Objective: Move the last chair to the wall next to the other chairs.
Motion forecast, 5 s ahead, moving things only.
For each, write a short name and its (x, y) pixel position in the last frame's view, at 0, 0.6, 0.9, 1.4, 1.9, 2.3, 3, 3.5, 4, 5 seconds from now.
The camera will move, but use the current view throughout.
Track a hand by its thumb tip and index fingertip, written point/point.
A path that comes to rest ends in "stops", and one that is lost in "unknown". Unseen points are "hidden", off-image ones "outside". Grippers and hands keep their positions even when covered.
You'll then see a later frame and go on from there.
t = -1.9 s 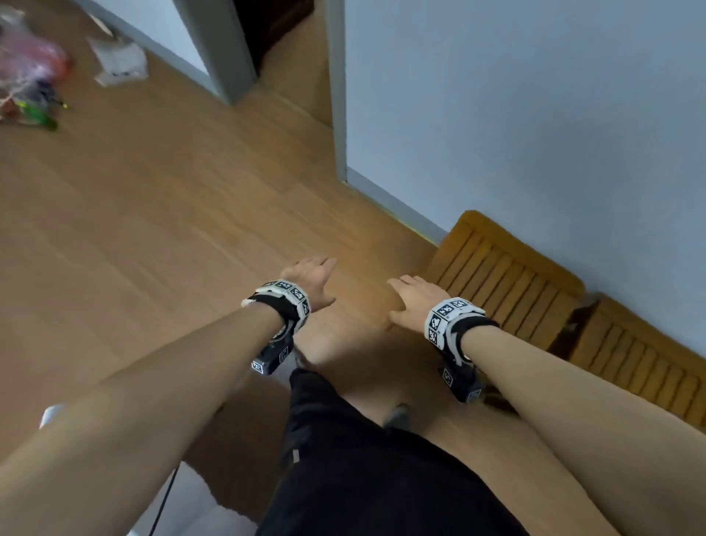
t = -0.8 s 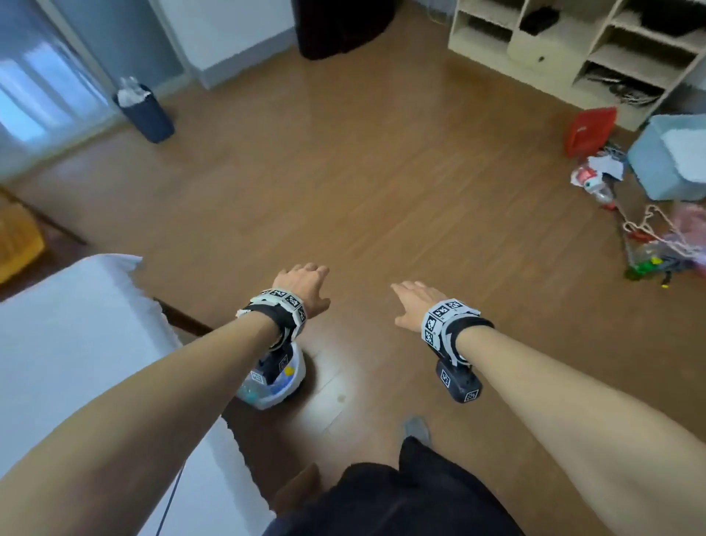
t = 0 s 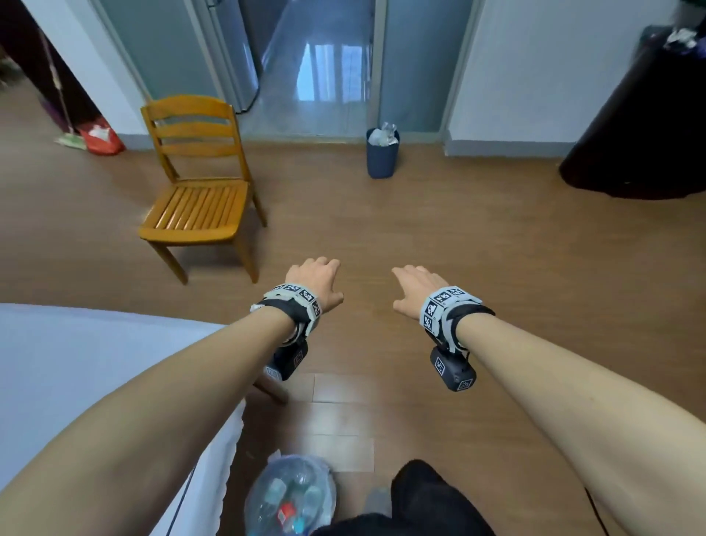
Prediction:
wooden slatted chair: (202, 197) (202, 197) (202, 197) (202, 197) (202, 197) (202, 197) (207, 198) (205, 202) (206, 207) (190, 220)
left hand: (343, 296)/(336, 269) (291, 153)/(281, 144) (264, 116)/(253, 110) (233, 81)/(224, 78) (214, 75)/(200, 79) (191, 89)/(177, 97) (192, 99)/(195, 109) (212, 102)/(212, 110) (214, 110)/(214, 115) (163, 111)/(168, 117)
right hand: (398, 304)/(397, 277) (336, 154)/(331, 142) (307, 117)/(301, 108) (281, 74)/(273, 68) (236, 62)/(222, 61) (199, 70)/(180, 72) (167, 97)/(162, 107) (176, 102)/(176, 111) (178, 107)/(179, 114) (113, 118)/(115, 121)

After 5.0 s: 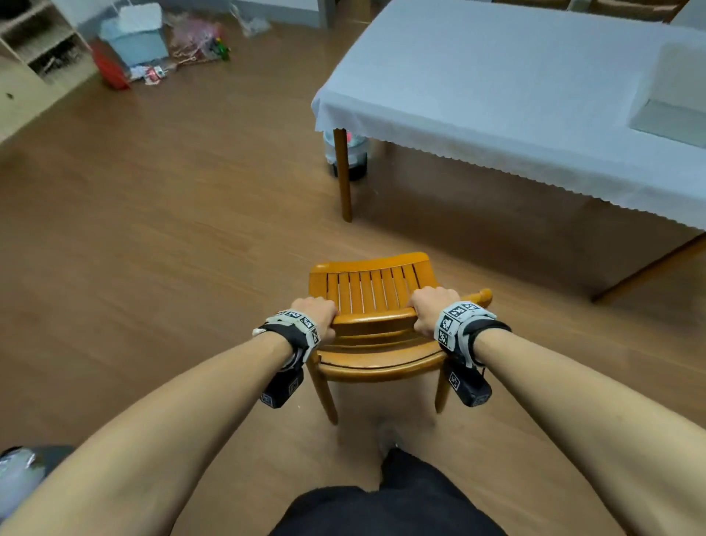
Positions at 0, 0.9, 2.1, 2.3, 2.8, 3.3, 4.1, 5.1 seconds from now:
wooden slatted chair: (375, 315) (272, 247) (246, 111) (251, 94) (274, 54) (305, 26) (382, 1) outside
left hand: (331, 330)/(329, 325) (236, 265)/(238, 262) (189, 82)/(197, 85) (194, 61)/(201, 62) (220, 16)/(226, 20) outside outside outside
right hand: (420, 322)/(417, 320) (301, 237)/(294, 240) (240, 78)/(237, 81) (239, 58)/(238, 63) (261, 16)/(260, 21) outside outside outside

